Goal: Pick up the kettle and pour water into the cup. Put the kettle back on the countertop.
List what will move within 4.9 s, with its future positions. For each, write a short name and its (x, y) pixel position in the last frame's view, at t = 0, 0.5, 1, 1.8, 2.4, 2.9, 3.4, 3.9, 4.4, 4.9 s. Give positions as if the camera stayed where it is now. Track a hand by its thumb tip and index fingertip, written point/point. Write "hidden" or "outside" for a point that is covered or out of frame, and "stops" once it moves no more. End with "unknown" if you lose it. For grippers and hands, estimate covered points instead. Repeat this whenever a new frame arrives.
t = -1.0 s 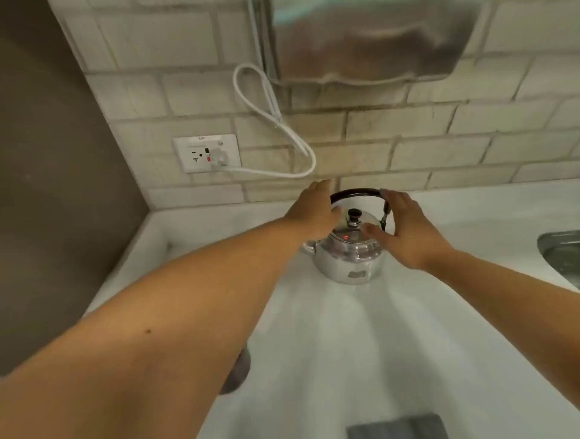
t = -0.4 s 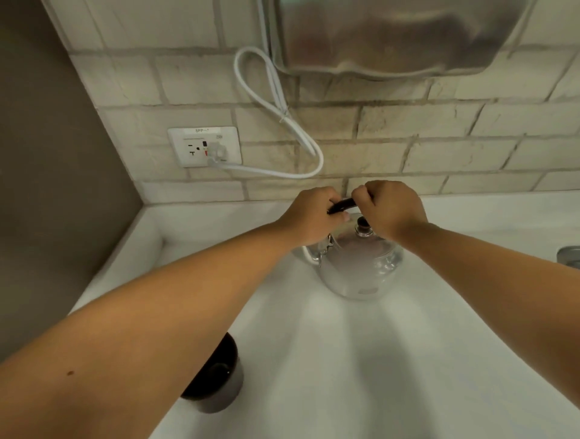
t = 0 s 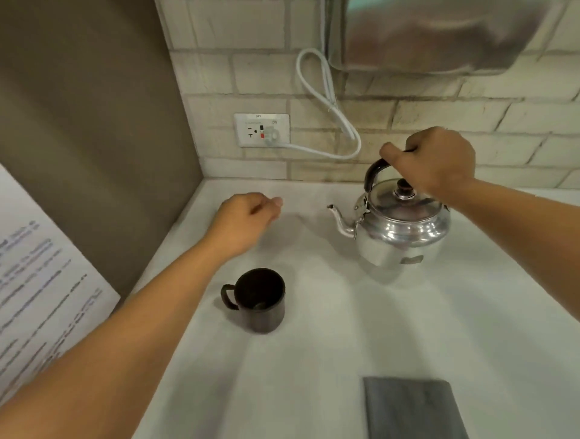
silver kettle with black handle: (401, 232) (372, 273) (348, 271) (345, 263) (344, 259) (354, 269) (359, 279) (379, 242) (370, 232) (366, 232)
left hand: (279, 197)/(278, 219) (227, 272)/(236, 295) (229, 272)/(236, 297) (230, 272)/(239, 294) (229, 272)/(239, 294) (228, 272)/(236, 296) (218, 243)/(222, 273) (378, 180)/(370, 183) (368, 182)/(363, 187) (362, 176)/(361, 171)
right hand: (387, 146)/(416, 168) (336, 187)/(372, 200) (286, 202)/(327, 210) (265, 203)/(308, 205) (261, 202)/(301, 200) (287, 199)/(331, 206) (338, 187)/(373, 202) (393, 157)/(407, 178) (379, 166)/(391, 180) (375, 204)/(375, 204)

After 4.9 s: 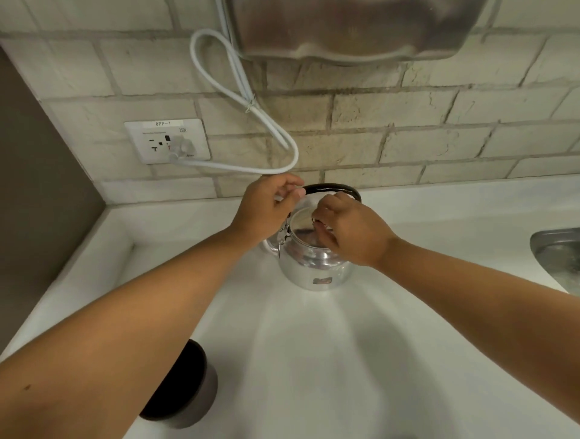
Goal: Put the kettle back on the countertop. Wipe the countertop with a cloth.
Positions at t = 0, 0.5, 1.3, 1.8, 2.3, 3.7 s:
folded gray cloth: outside outside outside outside (281, 341) outside
left hand: (301, 191)/(300, 183) (298, 186)/(294, 191) (300, 216)/(290, 220) outside outside outside
right hand: (320, 223)/(321, 222) (318, 218)/(323, 223) (320, 253)/(317, 226) outside (233, 373)/(239, 329) outside

